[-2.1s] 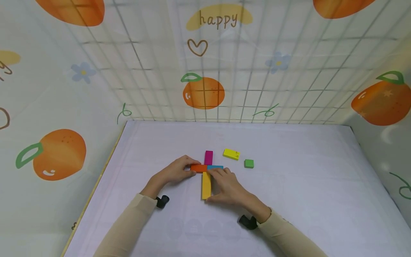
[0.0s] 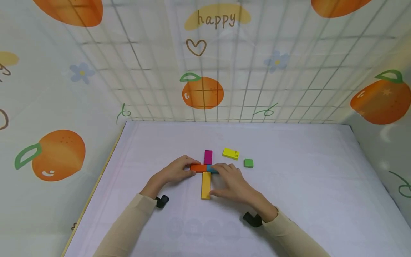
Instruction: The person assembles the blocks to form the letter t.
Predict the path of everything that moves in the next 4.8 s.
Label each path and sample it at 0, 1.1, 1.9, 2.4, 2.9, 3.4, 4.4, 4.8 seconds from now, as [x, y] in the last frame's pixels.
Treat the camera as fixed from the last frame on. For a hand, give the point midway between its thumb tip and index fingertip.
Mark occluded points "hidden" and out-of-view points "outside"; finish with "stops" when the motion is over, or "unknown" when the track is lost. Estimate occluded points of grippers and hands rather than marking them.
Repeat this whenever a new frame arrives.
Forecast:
small green square block: [249, 163] [249, 163] [249, 163] [249, 162] [249, 163] [248, 163] [241, 172] [235, 178]
right hand: [209, 180] [234, 169] [247, 161] [247, 162] [247, 164] [247, 164] [239, 174] [233, 181]

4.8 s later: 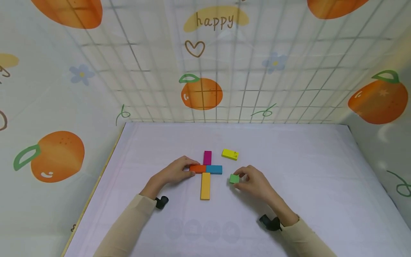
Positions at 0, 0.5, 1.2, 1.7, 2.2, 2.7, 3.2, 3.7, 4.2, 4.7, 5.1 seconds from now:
small green square block: [234, 178] [229, 184] [218, 196] [214, 203] [212, 206] stops
right hand: [233, 181] [226, 187] [216, 198] [211, 204] [210, 208] [209, 208] unknown

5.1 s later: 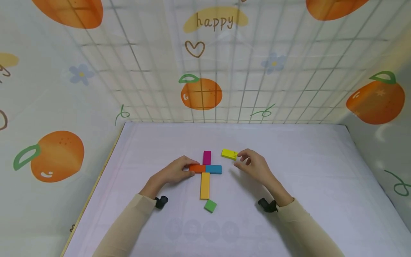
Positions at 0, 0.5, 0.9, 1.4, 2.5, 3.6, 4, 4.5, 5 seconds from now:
bright yellow rectangular block: [229, 154] [229, 154] [229, 154] [229, 154] [232, 157] [233, 176] [232, 185] [230, 198] [228, 205]
right hand: [235, 161] [234, 154] [233, 155] [232, 156] [235, 159] [236, 179] [235, 188] [233, 201] [230, 206]

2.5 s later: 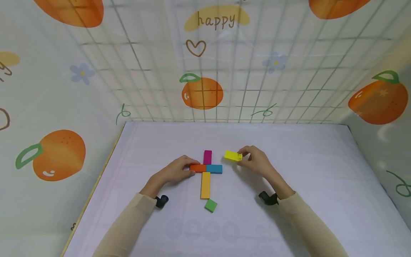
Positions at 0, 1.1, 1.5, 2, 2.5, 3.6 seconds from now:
bright yellow rectangular block: [233, 156] [234, 176] [232, 185] [230, 198] [228, 205] [227, 209]
right hand: [236, 159] [237, 179] [235, 187] [233, 200] [231, 206] [230, 211]

